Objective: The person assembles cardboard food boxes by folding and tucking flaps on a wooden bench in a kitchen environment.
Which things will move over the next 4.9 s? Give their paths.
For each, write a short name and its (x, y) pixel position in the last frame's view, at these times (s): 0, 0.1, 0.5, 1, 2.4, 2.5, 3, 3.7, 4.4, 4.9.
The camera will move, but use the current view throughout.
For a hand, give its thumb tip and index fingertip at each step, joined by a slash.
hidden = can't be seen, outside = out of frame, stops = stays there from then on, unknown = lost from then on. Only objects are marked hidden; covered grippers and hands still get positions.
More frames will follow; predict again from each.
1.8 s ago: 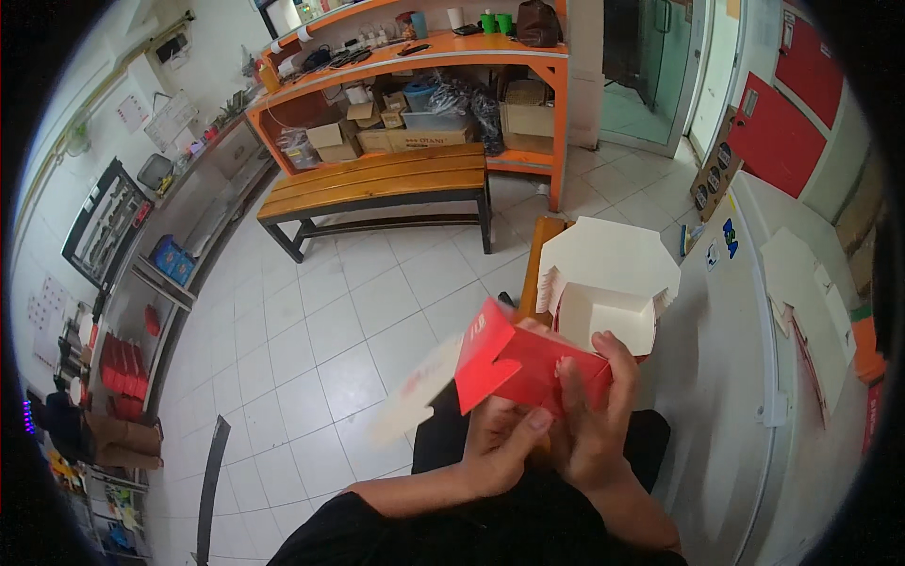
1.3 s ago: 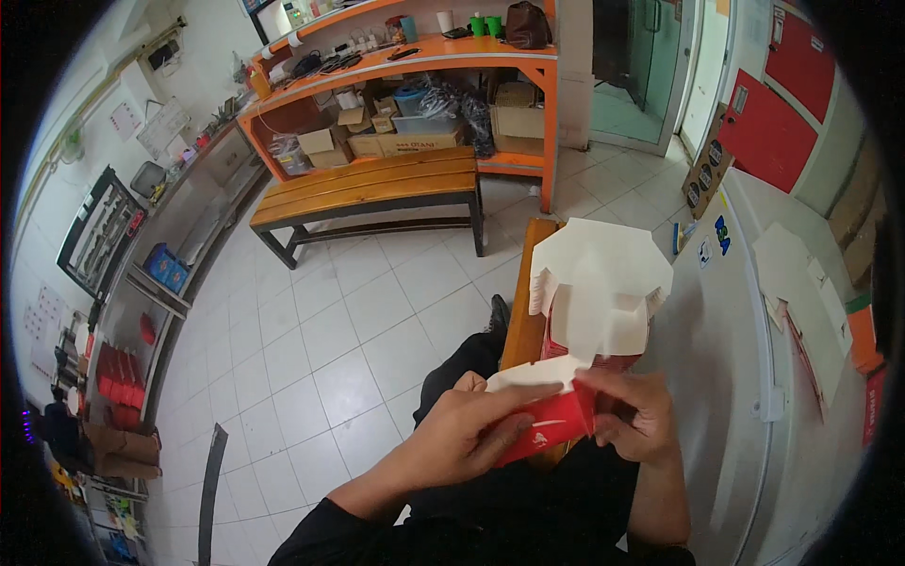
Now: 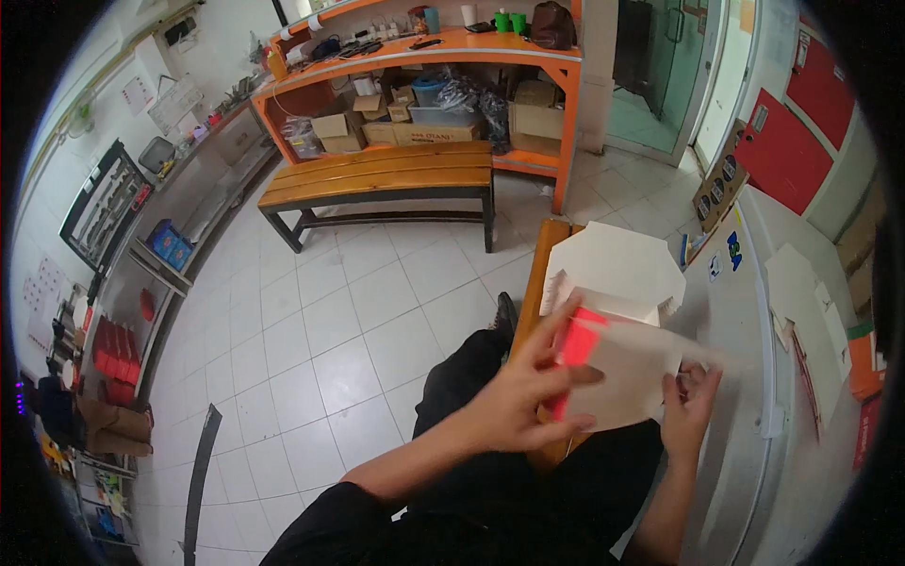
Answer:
red and white cardboard food box: (622, 371) (660, 379) (668, 288) (617, 307) (625, 304) stops
red and white cardboard food box: (809, 325) (809, 325) (809, 325) (809, 325) (809, 325) (815, 332) (713, 335) (594, 377) (596, 383) (574, 364)
left hand: (587, 418)/(601, 381) (615, 444)/(631, 411) (573, 319)/(570, 283) (557, 322)/(559, 289) (570, 318)/(564, 291) (582, 319)/(575, 291) (645, 402)/(657, 360) (573, 381)/(593, 369) (566, 444)/(583, 434) (573, 435)/(580, 414)
right hand: (665, 376)/(668, 378) (670, 360)/(677, 359) (663, 311)/(684, 300) (654, 324)/(661, 311) (802, 372)/(818, 351) (825, 378)/(833, 371) (659, 454)/(670, 447) (615, 454)/(645, 429) (612, 468)/(643, 412) (594, 446)/(595, 429)

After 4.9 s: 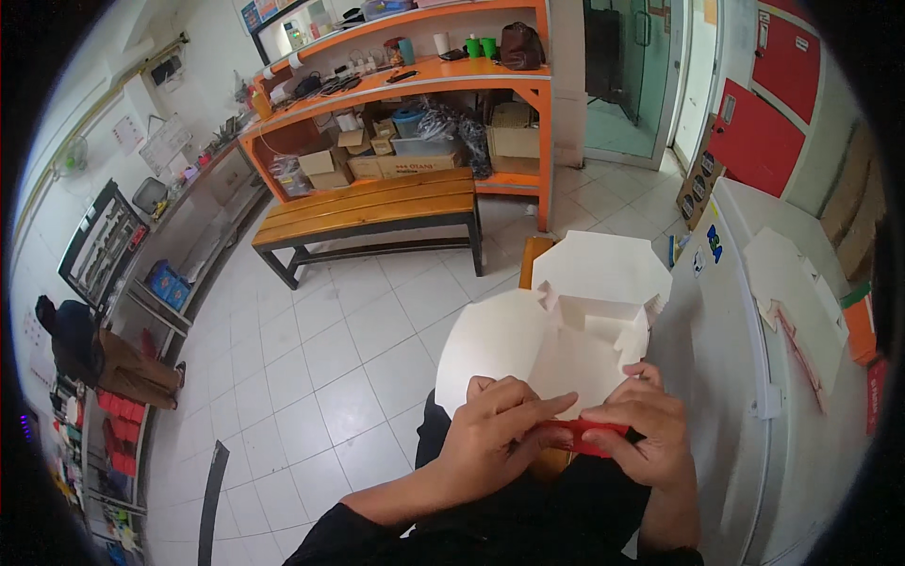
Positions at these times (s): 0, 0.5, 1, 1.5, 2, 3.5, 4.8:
red and white cardboard food box: (552, 368) (580, 387) (505, 407) (511, 355) (504, 409) (562, 384) (689, 288)
left hand: (561, 436)/(563, 415) (538, 475)/(554, 417) (500, 414)/(511, 385) (499, 402)/(497, 374) (480, 426)/(485, 414) (535, 468)/(516, 362) (556, 328)/(539, 288)
right hand: (582, 445)/(581, 429) (664, 425)/(655, 362) (533, 469)/(518, 417) (538, 427)/(551, 372) (527, 459)/(525, 424) (615, 380)/(634, 364) (672, 295)/(688, 282)

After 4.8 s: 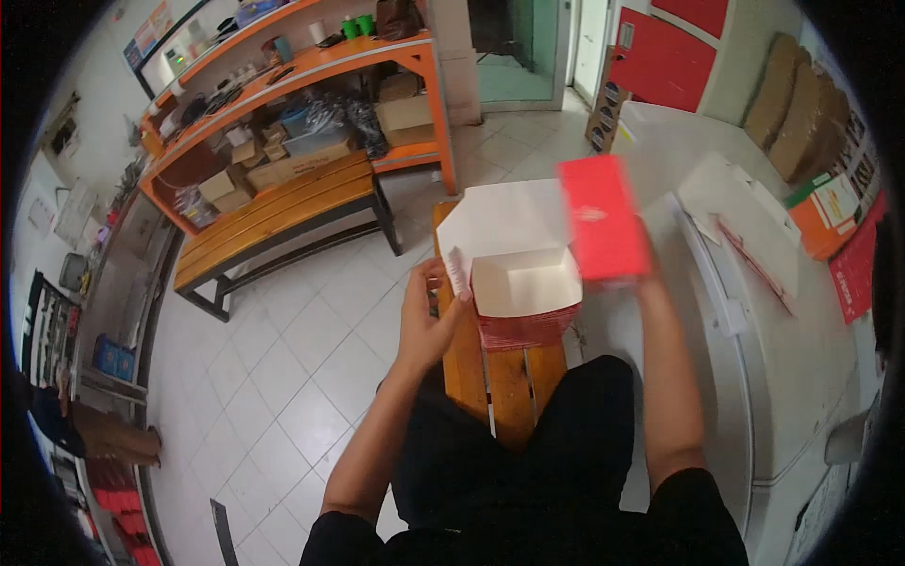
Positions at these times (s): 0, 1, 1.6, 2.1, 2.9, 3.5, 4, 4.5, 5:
red and white cardboard food box: (604, 219) (515, 272) (514, 278) (525, 271) stops
red and white cardboard food box: (741, 219) (741, 219) (741, 219) (741, 219) (741, 219) (733, 212) (623, 318) (435, 359) (458, 373)
left hand: (466, 300)/(438, 263) (463, 309)/(472, 284) (473, 308)/(464, 281) (466, 300)/(459, 279) (471, 318)/(457, 287) (488, 327)/(474, 290) (568, 431)/(583, 356) (451, 372)/(471, 346) (501, 420)/(504, 386)
right hand: (586, 231)/(601, 213) (565, 261)/(565, 252) (547, 256)/(563, 254) (756, 274)/(757, 256) (755, 255)/(752, 244) (766, 229)/(765, 227) (590, 446)/(602, 439) (495, 446)/(515, 419) (502, 434)/(527, 390)

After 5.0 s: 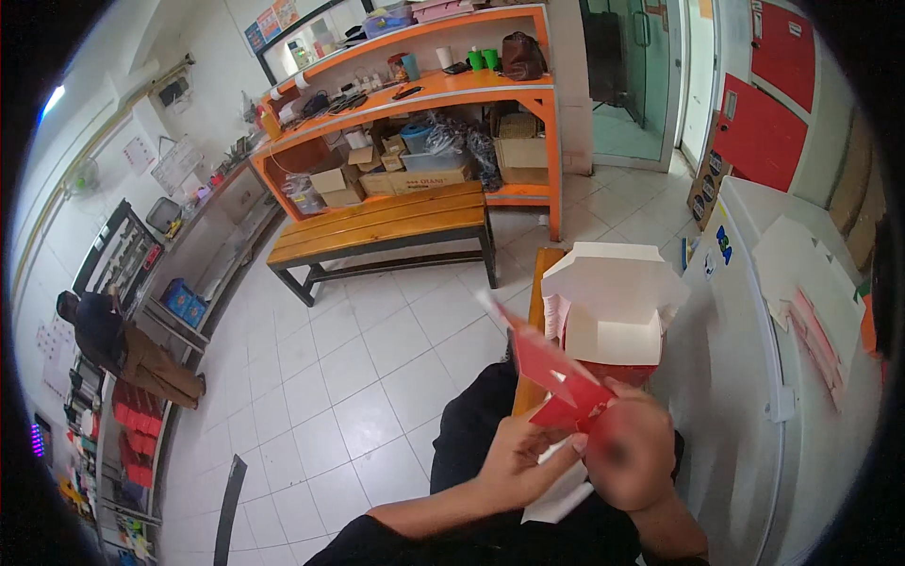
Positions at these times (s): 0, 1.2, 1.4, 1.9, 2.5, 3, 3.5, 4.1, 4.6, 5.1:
red and white cardboard food box: (563, 389) (595, 363) (542, 409) (503, 411) (550, 367) (550, 386) (595, 373) (650, 288) (638, 298) (618, 317)
left hand: (576, 445)/(587, 416) (557, 486)/(570, 453) (469, 454)/(515, 395) (512, 436)/(516, 400) (508, 443)/(526, 432) (545, 447)/(540, 404) (546, 406)/(538, 358) (579, 324)/(575, 295) (576, 349)/(572, 320) (567, 344)/(574, 311)
right hand: (573, 457)/(608, 420) (719, 372)/(705, 330) (579, 527)/(563, 467) (533, 453)/(525, 401) (581, 413)/(588, 363) (565, 442)/(572, 402) (655, 401)/(668, 384) (660, 306)/(677, 292) (660, 322)/(674, 305) (666, 317)/(666, 309)

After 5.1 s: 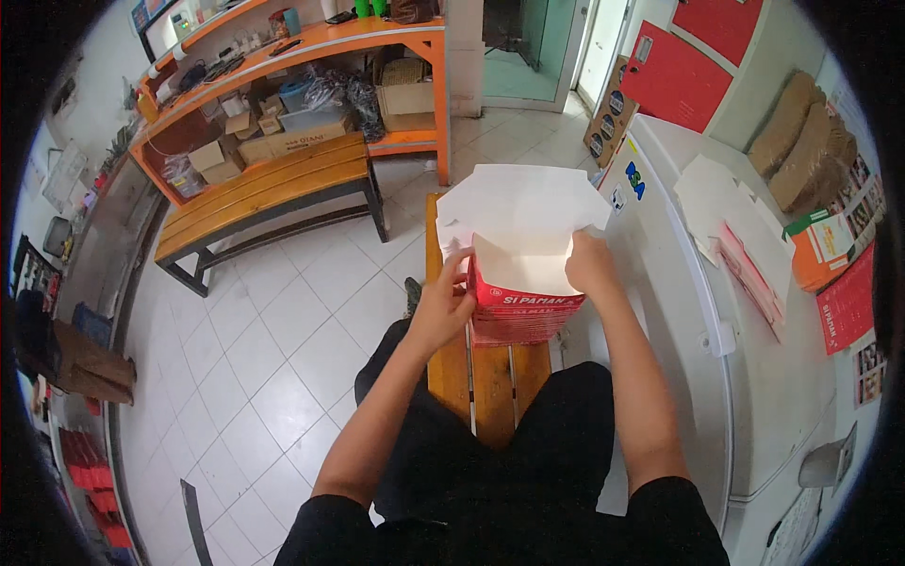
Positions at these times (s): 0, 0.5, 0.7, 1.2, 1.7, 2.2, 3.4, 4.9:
red and white cardboard food box: (735, 233) (735, 233) (735, 233) (735, 233) (743, 223) (726, 332) (432, 390) (476, 403)
left hand: (471, 295)/(474, 259) (472, 292)/(474, 274) (478, 295)/(477, 270) (473, 284)/(466, 260) (520, 314)/(510, 272) (591, 419)/(609, 363) (483, 406)/(477, 375) (453, 410)/(469, 356)
right hand: (576, 255)/(575, 247) (556, 258)/(568, 257) (550, 256)/(569, 256) (731, 256)/(744, 230) (750, 240)/(756, 213) (647, 414)/(670, 413) (489, 412)/(510, 396) (582, 500)/(544, 436)

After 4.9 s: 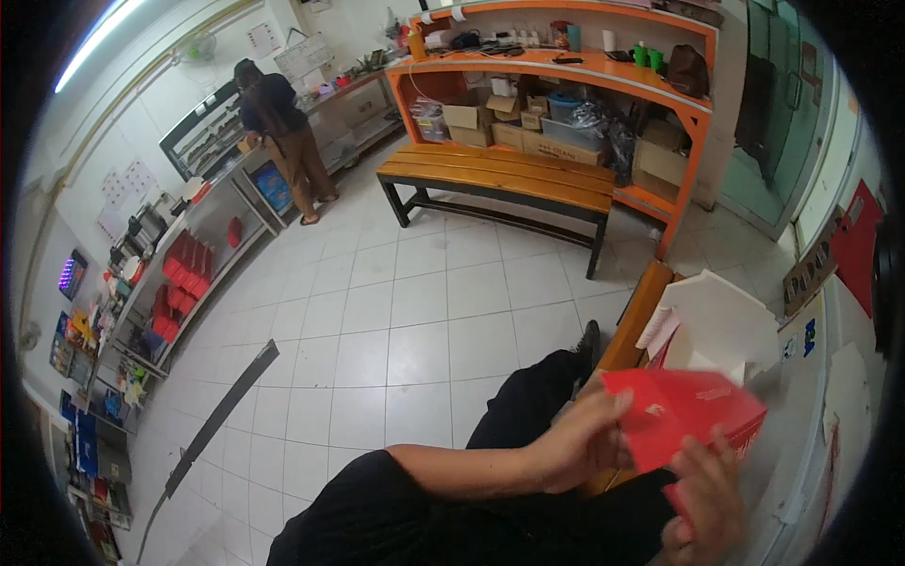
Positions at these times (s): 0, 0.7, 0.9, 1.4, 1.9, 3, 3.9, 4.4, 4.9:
red and white cardboard food box: (682, 413) (622, 419) (629, 399) (636, 441) (641, 402) (708, 443) (706, 353) (701, 360) (694, 362)
left hand: (635, 423)/(658, 395) (638, 434)/(646, 423) (641, 452)/(654, 441) (610, 464)/(619, 453) (591, 418)/(611, 386) (656, 482)/(678, 453) (656, 354)/(667, 329) (653, 357)/(669, 348) (661, 356)/(670, 330)
right hand: (678, 535)/(696, 465) (654, 487)/(670, 424) (636, 464)/(687, 403) (663, 456)/(676, 397) (656, 452)/(665, 422) (752, 427)/(749, 407) (743, 378)/(744, 370) (739, 376)/(741, 371) (726, 359)/(735, 372)

